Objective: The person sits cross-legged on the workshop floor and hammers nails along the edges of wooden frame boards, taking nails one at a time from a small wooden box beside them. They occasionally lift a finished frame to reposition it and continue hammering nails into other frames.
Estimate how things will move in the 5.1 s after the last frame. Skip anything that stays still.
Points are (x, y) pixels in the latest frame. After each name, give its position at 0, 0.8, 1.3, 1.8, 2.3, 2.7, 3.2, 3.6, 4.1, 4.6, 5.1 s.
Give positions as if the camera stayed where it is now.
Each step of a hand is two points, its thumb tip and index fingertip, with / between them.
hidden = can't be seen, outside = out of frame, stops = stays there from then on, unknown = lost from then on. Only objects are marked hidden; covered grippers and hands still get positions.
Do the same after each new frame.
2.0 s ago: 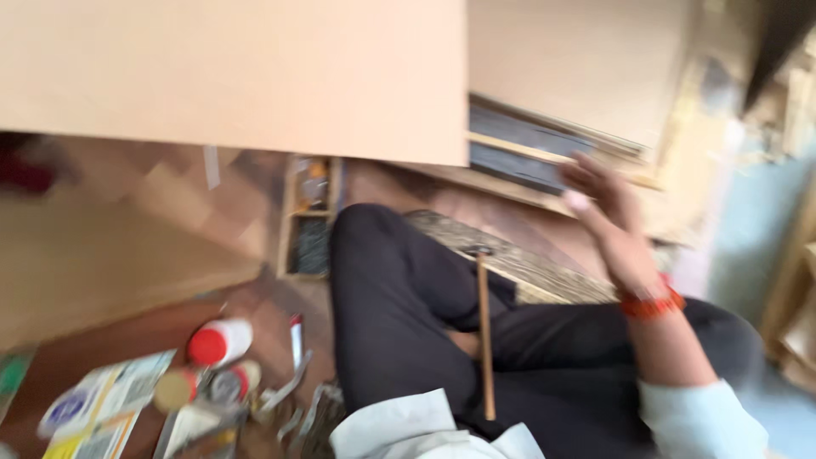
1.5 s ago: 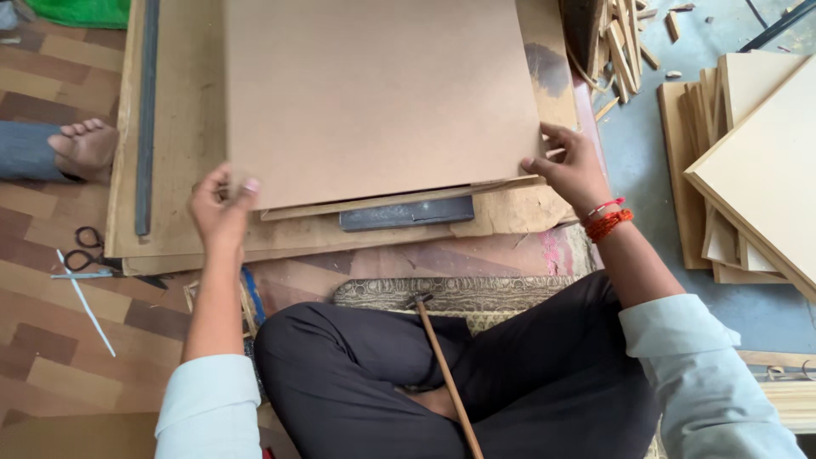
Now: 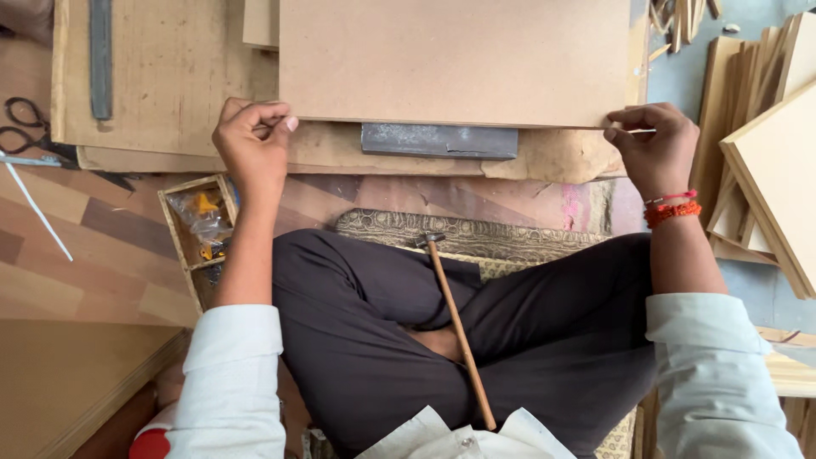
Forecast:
tan fibreboard panel: (453, 59) (466, 81) (466, 81) (466, 81) (466, 81) (466, 81) (466, 81) (466, 81) (466, 81) (466, 81) (482, 66)
wooden-handled hammer: (456, 325) (456, 325) (465, 317) (371, 171) (381, 162) (396, 165) (444, 152) (464, 150) (440, 157) (439, 176) (696, 26)
left hand: (292, 120)/(285, 110) (234, 225)/(222, 222) (246, 294)/(243, 287) (245, 302)/(242, 302) (239, 229)/(235, 215) (348, 165)/(346, 162) (384, 129)/(374, 126) (384, 129)/(373, 124) (351, 121)/(356, 88) (354, 119)/(329, 67) (373, 113)/(344, 89)
right hand: (609, 131)/(614, 115) (580, 200)/(589, 178) (466, 336)/(451, 283) (402, 203)/(378, 169) (417, 190)/(390, 162) (429, 204)/(417, 162) (486, 220)/(479, 178) (499, 226)/(486, 191) (492, 232)/(485, 202) (490, 237)/(476, 205) (639, 125)/(659, 92)

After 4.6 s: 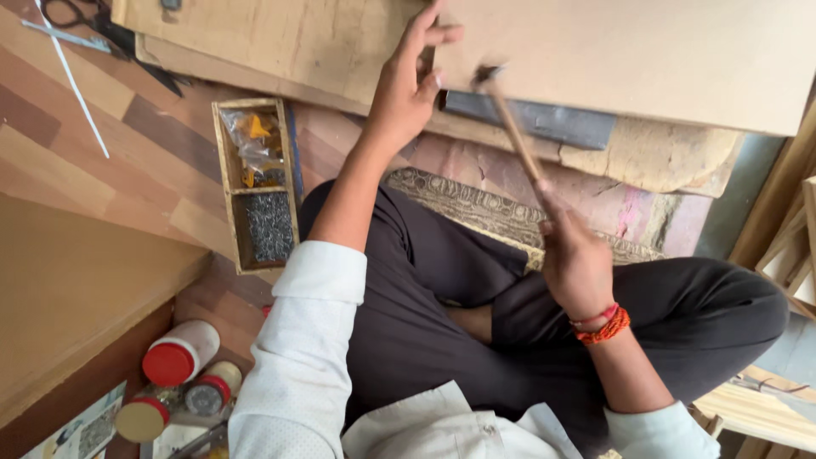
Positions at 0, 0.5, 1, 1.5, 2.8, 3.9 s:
tan fibreboard panel: (625, 56) (614, 39) (489, 22) (461, 21) (435, 14) outside
wooden-handled hammer: (524, 153) outside (650, 50) (608, 53) (610, 184) (589, 188)
left hand: (440, 70)/(435, 3) (459, 68)/(433, 34) (276, 79)/(247, 59) (282, 238)/(280, 228) (555, 114)/(555, 106) (544, 107)/(554, 103)
right hand: (557, 229)/(554, 193) (743, 145)/(782, 113) (619, 131)/(634, 117) (588, 123)/(596, 109) (608, 264)/(636, 227) (603, 266)/(625, 226)

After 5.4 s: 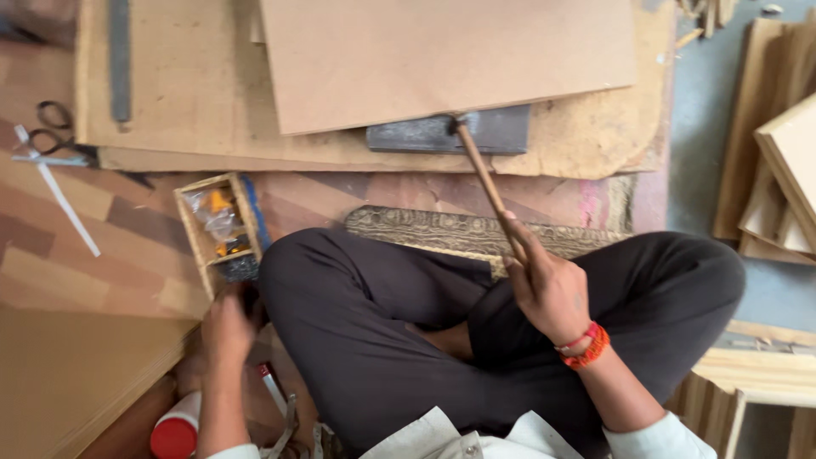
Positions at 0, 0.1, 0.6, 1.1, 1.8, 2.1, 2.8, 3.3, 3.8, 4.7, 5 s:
tan fibreboard panel: (453, 56) (453, 56) (453, 56) (453, 56) (453, 56) (449, 61) (446, 71) (447, 72) (446, 69) (484, 59) (484, 59)
wooden-handled hammer: (490, 191) (487, 194) (502, 194) (511, 178) (520, 166) (534, 220) (556, 155) (565, 146) (571, 168) (498, 200) (498, 197)
left hand: (250, 295)/(241, 278) (260, 305)/(250, 281) (226, 273)/(219, 272) (447, 99)/(448, 97) (450, 113)/(446, 106) (435, 115)/(437, 105) (437, 112)/(441, 104) (440, 112)/(443, 109) (436, 113)/(438, 110) (254, 220)/(244, 217) (262, 290)/(258, 284)
right hand: (508, 258)/(513, 214) (506, 259)/(510, 214) (514, 262)/(526, 212) (535, 254)/(546, 209) (548, 248)/(555, 204) (623, 248)/(582, 225) (607, 224)/(598, 180) (575, 234)/(571, 194) (549, 243)/(556, 205) (526, 265)/(526, 226) (525, 263)/(527, 224)

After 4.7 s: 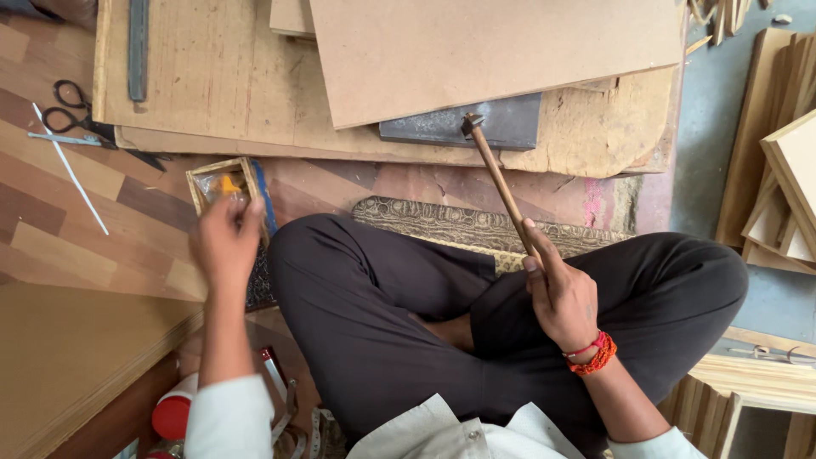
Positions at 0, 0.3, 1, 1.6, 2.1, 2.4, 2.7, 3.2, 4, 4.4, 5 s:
tan fibreboard panel: (497, 48) (497, 48) (497, 48) (497, 48) (495, 62) (492, 61) (435, 57) (401, 52) (401, 52) (401, 52) (404, 33)
wooden-handled hammer: (505, 194) (503, 191) (504, 181) (489, 161) (516, 169) (492, 162) (536, 163) (631, 159) (523, 177) (516, 160) (513, 163)
left hand: (263, 205)/(253, 201) (267, 275)/(263, 269) (280, 193)/(281, 179) (432, 106)/(428, 101) (416, 114)/(418, 100) (414, 112)/(418, 101) (338, 110)/(342, 96) (263, 270)/(263, 262) (456, 93)/(457, 92) (466, 104)/(459, 99) (441, 97)/(457, 70)
right hand: (530, 258)/(531, 220) (529, 257)/(532, 218) (521, 258)/(534, 214) (516, 237)/(518, 197) (517, 238)/(524, 205) (507, 241)/(512, 202) (550, 242)/(561, 202) (630, 227)/(647, 185) (539, 248)/(546, 203) stops

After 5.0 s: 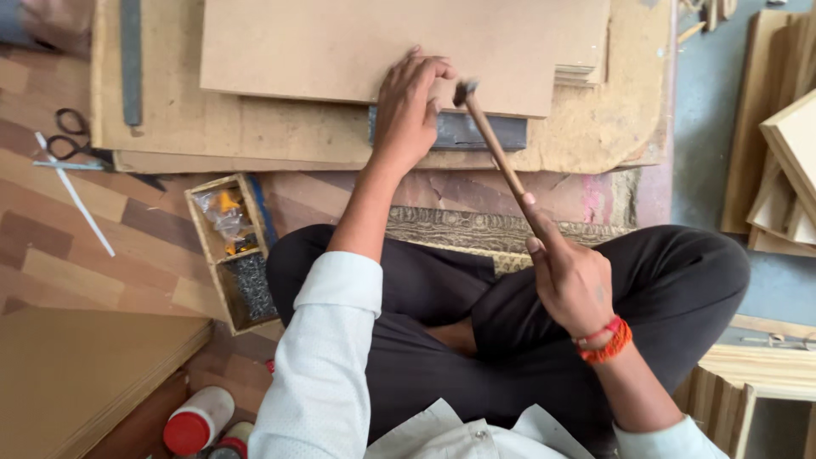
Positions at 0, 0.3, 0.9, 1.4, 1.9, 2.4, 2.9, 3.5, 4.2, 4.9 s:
tan fibreboard panel: (379, 48) (374, 51) outside (412, 91) (486, 41) (451, 73) (451, 67) (450, 98) stops
wooden-handled hammer: (504, 166) (512, 174) (475, 275) (494, 293) (494, 293) (494, 293) (494, 293) (494, 293) (491, 286) (479, 162)
small nail: hidden hidden hidden hidden hidden hidden hidden hidden (239, 288) (394, 120)
left hand: (432, 102)/(445, 75) (434, 100)/(449, 69) (216, 64)/(219, 61) (426, 262)/(409, 245) (241, 257)/(237, 247) (268, 276)/(265, 274) (265, 276)/(261, 277) (240, 265)/(235, 256) (237, 283)/(234, 279) (393, 121)/(385, 118)
right hand: (537, 243)/(541, 205) (527, 257)/(528, 210) (501, 298)/(498, 263) (494, 220)/(540, 166) (634, 34)/(640, 20) (425, 159)/(418, 125) (383, 135)/(357, 115) (431, 229)/(419, 192) (508, 307)/(499, 264) (521, 246)/(525, 212)

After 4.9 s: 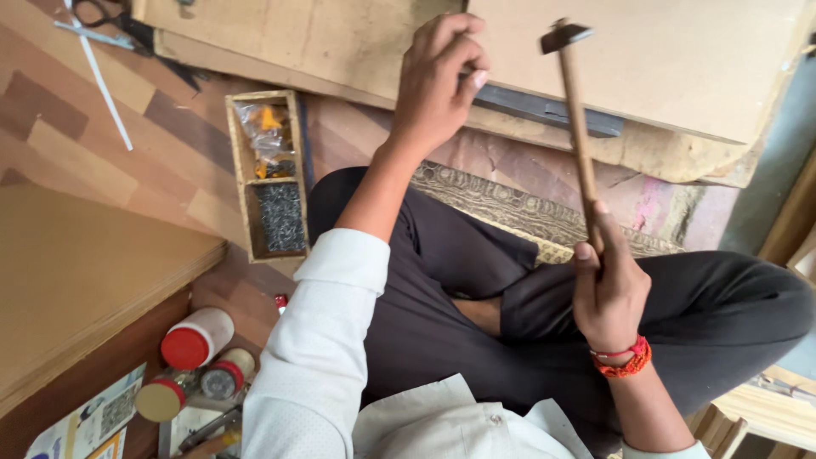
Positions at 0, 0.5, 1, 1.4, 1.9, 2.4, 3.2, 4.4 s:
tan fibreboard panel: (625, 57) (625, 57) (638, 47) (635, 52) (631, 39) (564, 32) (479, 5) (479, 5)
wooden-handled hammer: (580, 140) (556, 136) (569, 126) (597, 157) outside (783, 168) (639, 208) (640, 179)
left hand: (481, 73)/(475, 67) (483, 78)/(475, 70) (463, 82)/(478, 48) (462, 78)/(480, 48) (478, 65)/(468, 30) (391, 32)/(380, 18) (283, 145)/(282, 144) (278, 207)/(279, 197)
right hand: (586, 240)/(603, 206) (570, 236)/(578, 201) (591, 238)/(600, 203) (580, 240)/(593, 207) (809, 232)/outside (757, 263)/(788, 218) (641, 289)/(654, 248) (632, 261)/(645, 220)

